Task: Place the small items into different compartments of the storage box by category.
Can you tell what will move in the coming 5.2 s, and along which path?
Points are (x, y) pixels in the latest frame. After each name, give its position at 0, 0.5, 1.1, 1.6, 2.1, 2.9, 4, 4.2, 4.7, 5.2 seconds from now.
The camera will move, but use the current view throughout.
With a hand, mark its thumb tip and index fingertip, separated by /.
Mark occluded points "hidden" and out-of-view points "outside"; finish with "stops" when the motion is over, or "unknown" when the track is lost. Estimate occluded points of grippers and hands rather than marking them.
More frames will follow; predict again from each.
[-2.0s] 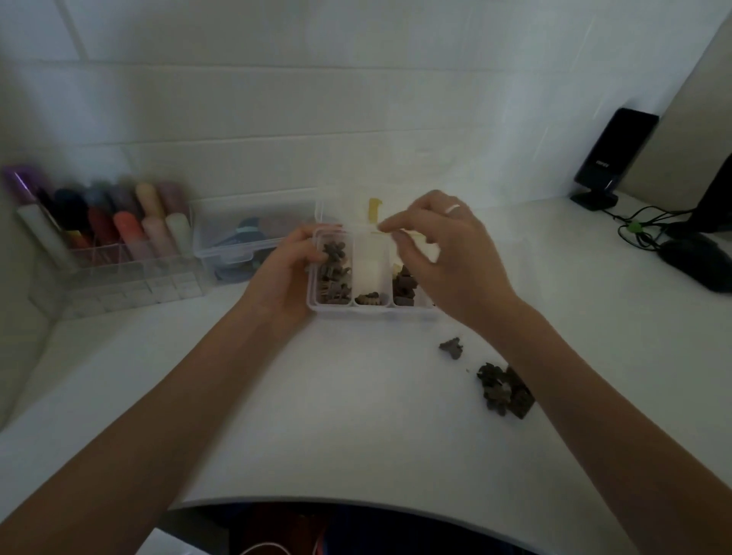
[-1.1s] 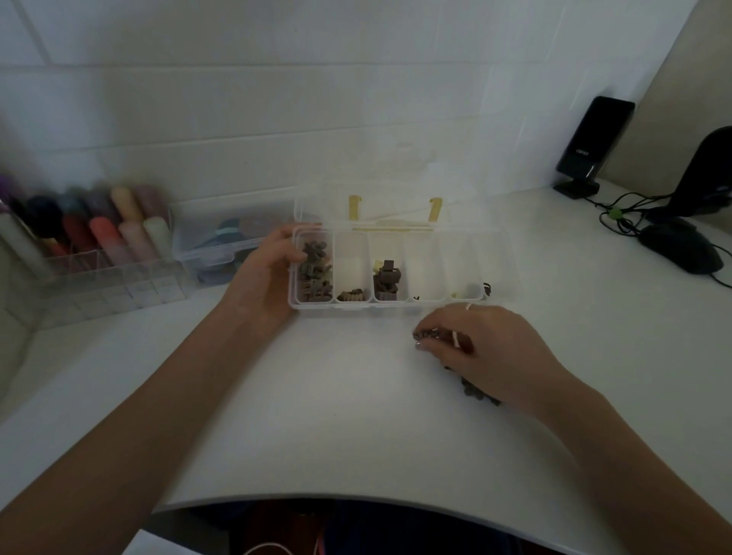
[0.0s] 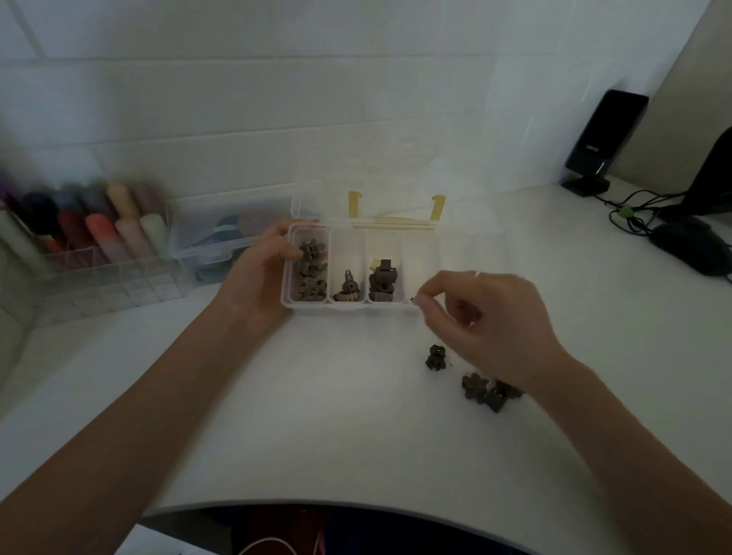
dark flower hair clip: (436, 358) (434, 354) (426, 359) (372, 307) (315, 256) stops
brown flower hair clip: (475, 387) (475, 387) (475, 387) (475, 387) (475, 387) (475, 387) (461, 358) (461, 359) (464, 345) (362, 269)
right hand: (418, 295)/(420, 309) (426, 375)/(424, 344) (421, 378)/(405, 346) (370, 315)/(361, 293) (326, 254)/(330, 250) (462, 314)/(465, 329) (460, 373)/(453, 341) (455, 374)/(457, 345) (457, 358)/(451, 328) (368, 277)/(367, 266)

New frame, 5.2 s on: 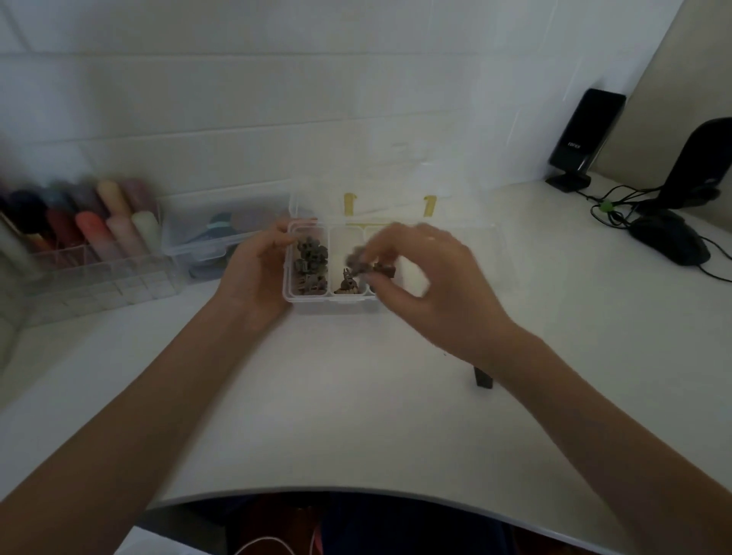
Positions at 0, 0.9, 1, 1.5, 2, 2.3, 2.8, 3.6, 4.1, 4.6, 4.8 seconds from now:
brown flower hair clip: (359, 262) (318, 250) stops
small star-shaped hair clip: (492, 357) (492, 357) (492, 357) (479, 351) (453, 344) (452, 349) (487, 307) (419, 284) stops
brown square hair clip: (484, 378) (484, 378) (484, 378) (484, 378) (484, 378) (484, 378) (484, 378) (484, 378) (487, 352) (454, 320) (440, 288)
left hand: (300, 244)/(316, 226) (309, 249)/(319, 229) (311, 252)/(321, 228) (309, 256)/(321, 227) stops
right hand: (365, 270)/(364, 259) (481, 294)/(474, 291) (491, 344)/(494, 326) (464, 391)/(464, 341) (457, 360)/(437, 325) (456, 347)/(441, 343) (490, 315)/(485, 311) (471, 274)/(468, 283) (470, 373)/(487, 351) (444, 335)/(450, 321) (439, 302)/(432, 273)

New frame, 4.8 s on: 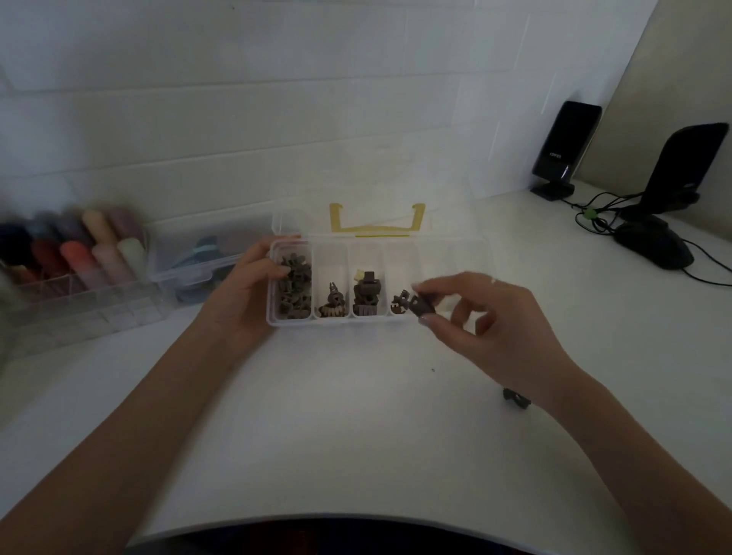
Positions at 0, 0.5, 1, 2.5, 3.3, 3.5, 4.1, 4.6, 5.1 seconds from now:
brown square hair clip: (421, 304) (361, 276) stops
brown square hair clip: (516, 398) (516, 398) (516, 398) (462, 350) (480, 346) (485, 335) (524, 304) (416, 257) (451, 269)
right hand: (422, 318)/(413, 290) (375, 271)/(372, 257) (438, 287)/(437, 292) (476, 366)/(458, 356) (474, 350)/(477, 319) (481, 343)/(473, 315) (516, 313)/(528, 288) (422, 264)/(414, 236) (465, 275)/(450, 261)

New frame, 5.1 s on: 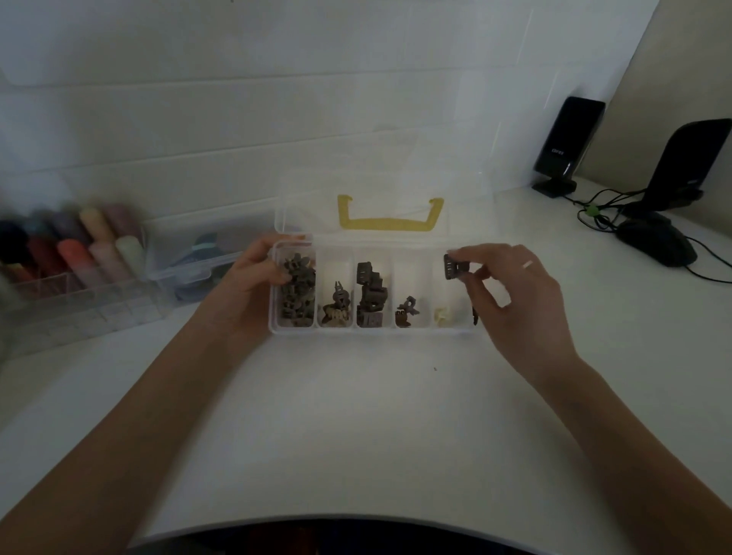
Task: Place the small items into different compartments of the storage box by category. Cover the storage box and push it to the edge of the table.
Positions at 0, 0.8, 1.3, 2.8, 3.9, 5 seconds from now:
clear compartment storage box with yellow handle: (388, 285) (389, 283) (407, 292) (408, 298) (418, 248) (377, 208)
brown square hair clip: (455, 267) (452, 310) (452, 310) hidden hidden hidden
left hand: (289, 288)/(302, 244) (295, 287)/(312, 247) (298, 250)/(321, 252) (363, 311)/(351, 265) (389, 263)/(405, 234) (369, 228)/(367, 217)
right hand: (468, 272)/(452, 258) (507, 243)/(507, 207) (523, 237)/(495, 243) (478, 290)/(484, 256) (463, 246)/(471, 222) (423, 222)/(418, 181)

